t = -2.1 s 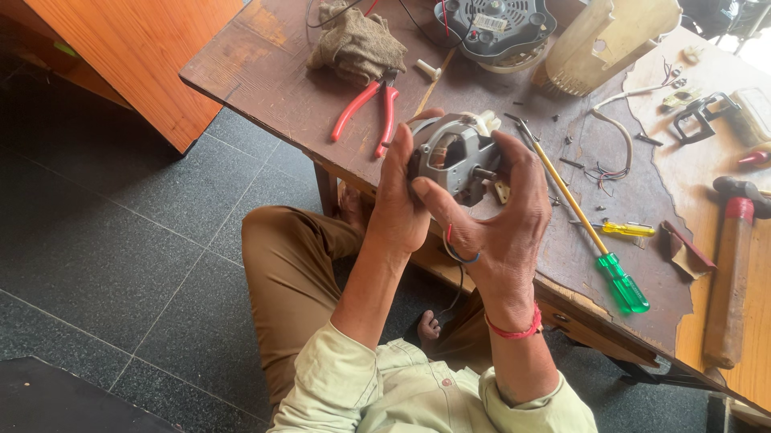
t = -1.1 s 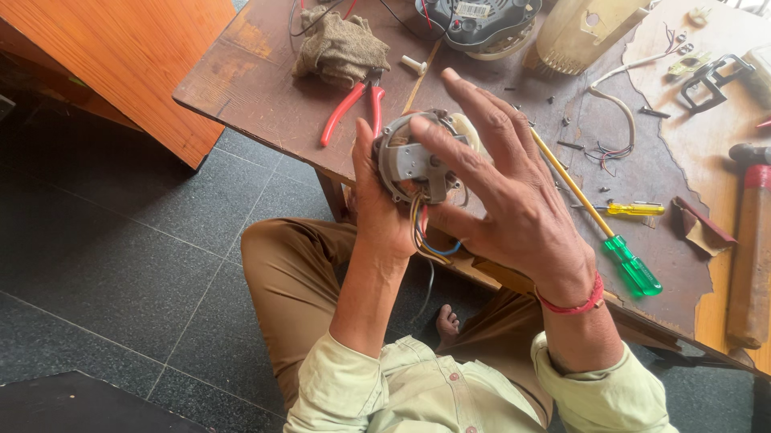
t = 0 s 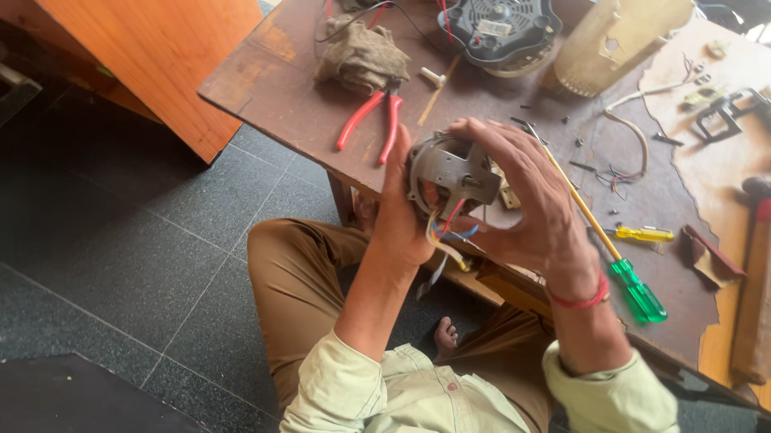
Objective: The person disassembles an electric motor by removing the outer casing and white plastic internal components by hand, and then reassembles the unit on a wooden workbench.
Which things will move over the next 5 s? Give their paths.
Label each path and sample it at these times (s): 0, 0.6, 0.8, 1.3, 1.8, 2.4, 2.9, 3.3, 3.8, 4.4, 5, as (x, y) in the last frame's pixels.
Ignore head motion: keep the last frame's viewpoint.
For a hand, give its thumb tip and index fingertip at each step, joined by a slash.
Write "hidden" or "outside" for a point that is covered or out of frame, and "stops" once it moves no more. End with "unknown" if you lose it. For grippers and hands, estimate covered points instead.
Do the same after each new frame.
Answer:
electric motor body with copper windings and wires: (436, 174) (440, 189) (443, 182) (449, 183) (445, 162) (436, 159) (429, 153) (436, 153) (416, 152) (412, 157) (413, 164)
gray metal motor end cover: (455, 172) (468, 190) (464, 185) (464, 188) (464, 165) (455, 160) (471, 176) (478, 177) (560, 173) (527, 172) (524, 176)
left hand: (392, 135)/(458, 140) (413, 133)/(465, 151) (411, 138)/(466, 142) (407, 131)/(453, 131) (399, 132)/(442, 120) (403, 125)/(439, 111) (383, 131)/(422, 113) (384, 129)/(421, 112) (367, 122)/(412, 110) (360, 126)/(416, 110) (362, 133)/(418, 117)
right hand: (441, 223)/(471, 120) (452, 234)/(456, 149) (437, 227)/(451, 146) (463, 230)/(438, 159) (471, 221)/(444, 132) (456, 211)/(429, 141) (476, 220)/(450, 166) (457, 223)/(485, 131) (512, 205)/(590, 137) (488, 192)/(563, 158) (486, 191)/(556, 159)

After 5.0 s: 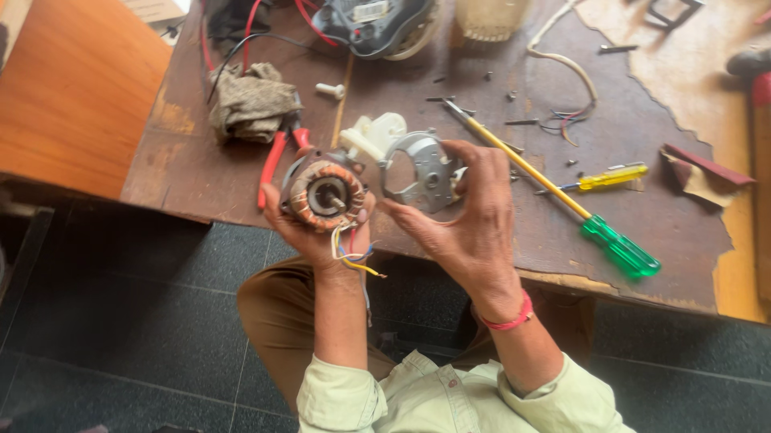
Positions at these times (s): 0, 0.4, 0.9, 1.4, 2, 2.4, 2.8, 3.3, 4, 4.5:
gray metal motor end cover: (420, 172) (552, 150) (490, 227) stops
white plastic gearbox: (446, 174) (446, 174) (446, 174) (446, 174) (446, 174) (441, 171) (429, 164) (438, 153) (497, 134) (532, 124)
left hand: (256, 189)/(307, 145) (249, 187)/(303, 144) (255, 190)/(305, 147) (258, 190)/(308, 152) (259, 191)/(306, 154) (257, 193)/(305, 154) (253, 193)/(300, 155) (261, 193)/(315, 158) (248, 190)/(302, 149) (250, 192)/(304, 150)
right hand: (386, 204)/(443, 143) (503, 173)/(568, 138) (469, 250)/(515, 198) (464, 194)/(424, 153) (450, 159)/(460, 120) (455, 192)/(423, 133) (454, 172)/(429, 127) (437, 187)/(434, 113) (493, 174)/(538, 82) (563, 154)/(550, 95)

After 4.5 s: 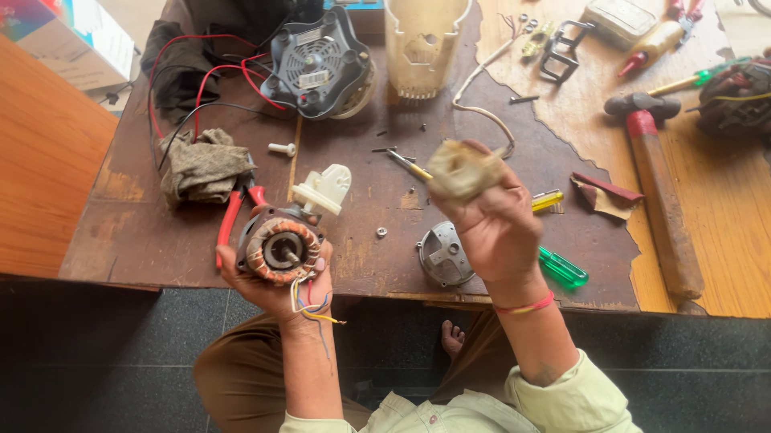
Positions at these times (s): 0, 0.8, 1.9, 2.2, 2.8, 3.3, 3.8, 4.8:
electric motor body with copper windings and wires: (279, 248) (285, 249) (290, 245) (300, 248) (269, 266) (245, 280) (256, 277) (257, 280)
gray metal motor end cover: (447, 254) (447, 254) (447, 254) (447, 254) (447, 254) (447, 254) (443, 254) (434, 217)
white plastic gearbox: (463, 171) (497, 172) (450, 195) (431, 217) (396, 198) (387, 197) stops
left hand: (212, 250)/(264, 207) (219, 251)/(266, 206) (224, 244)/(270, 207) (234, 246)/(279, 210) (209, 280)/(243, 228) (171, 303)/(218, 248) (183, 296)/(233, 247) (182, 306)/(215, 247)
right hand: (488, 194)/(473, 146) (532, 182)/(474, 165) (473, 229)/(453, 168) (434, 253)/(445, 181) (392, 226)/(394, 166) (391, 206)/(373, 170) (460, 282)/(429, 217) (438, 261)/(437, 168)

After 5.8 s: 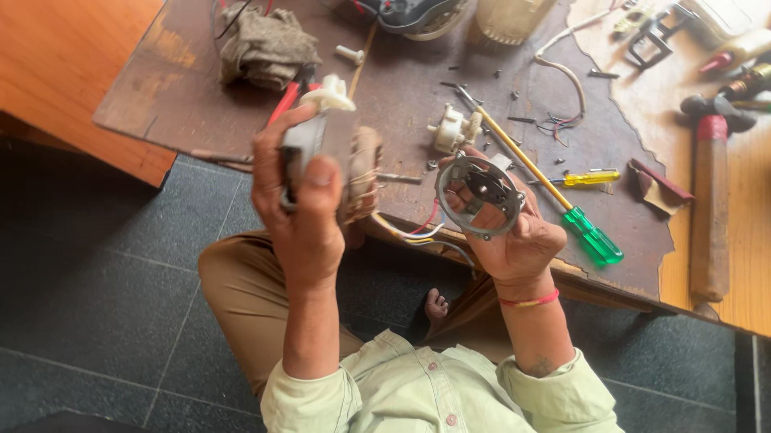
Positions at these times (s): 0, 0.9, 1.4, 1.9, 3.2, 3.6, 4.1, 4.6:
electric motor body with copper windings and wires: (335, 168) (307, 163) (294, 162) (291, 163) (387, 124) (374, 135) (351, 135) (379, 113)
gray metal motor end cover: (478, 196) (476, 149) (498, 164) (507, 151) (507, 151) (507, 151) (507, 151) (513, 158)
left hand: (318, 163)/(308, 121) (284, 150)/(286, 118) (254, 158)/(261, 124) (253, 165)/(256, 129) (368, 132)/(362, 94) (331, 128)/(348, 90) (302, 128)/(327, 99) (351, 122)/(348, 79)
right hand: (521, 224)/(468, 156) (504, 167)/(503, 109) (512, 176)/(544, 136) (413, 236)/(387, 210) (480, 199)/(473, 197) (457, 214)/(457, 213) (529, 175)/(573, 131) (493, 190)/(541, 121)

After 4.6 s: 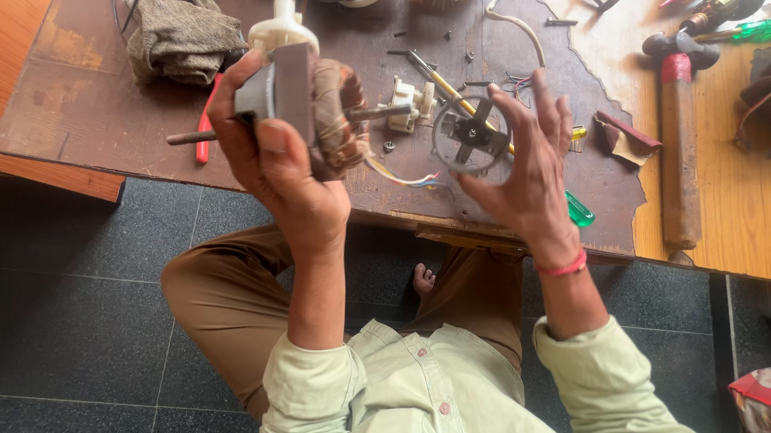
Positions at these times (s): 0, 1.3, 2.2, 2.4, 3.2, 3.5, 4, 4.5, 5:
electric motor body with copper windings and wires: (304, 114) (302, 134) (297, 142) (297, 147) (327, 144) (331, 148) (336, 151) (323, 166) (347, 169)
gray metal motor end cover: (471, 135) (405, 195) (384, 192) (390, 196) (404, 166) (406, 162) (398, 184) (395, 197) (438, 179)
left hand: (267, 133)/(261, 78) (289, 169)/(266, 106) (252, 160)/(254, 110) (249, 168)/(251, 111) (271, 146)/(290, 99) (264, 146)/(293, 101) (255, 149)/(308, 97) (251, 169)/(293, 108) (341, 176)/(329, 122)
right hand: (456, 171)/(494, 92) (395, 229)/(422, 150) (360, 254)/(412, 133) (377, 254)/(479, 119) (374, 216)/(411, 129) (377, 208)/(428, 131) (365, 242)/(461, 145) (369, 261)/(495, 165) (435, 246)/(528, 112)

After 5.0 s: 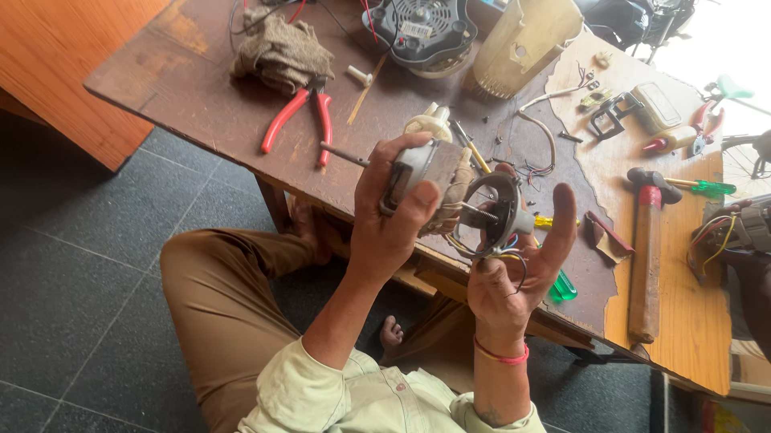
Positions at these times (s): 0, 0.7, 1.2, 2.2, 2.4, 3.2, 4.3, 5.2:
electric motor body with copper windings and wires: (431, 186) (446, 189) (412, 173) (424, 178) (431, 175) (420, 176) (423, 177) (407, 171)
gray metal motor end cover: (494, 215) (504, 206) (452, 189) (455, 181) (467, 182) (445, 179) (453, 178) (450, 173)
left hand: (431, 188)/(426, 149) (471, 204)/(437, 145) (396, 156)/(408, 138) (384, 145)/(415, 140) (407, 158)/(418, 138) (376, 149)/(414, 139) (380, 156)/(414, 139) (389, 180)/(378, 135)
right hand: (488, 262)/(571, 186) (475, 249)/(545, 175) (425, 241)/(482, 162) (450, 229)/(495, 158) (453, 228)/(499, 164) (492, 217)/(505, 188) (445, 219)/(463, 210) (482, 224)/(499, 200)

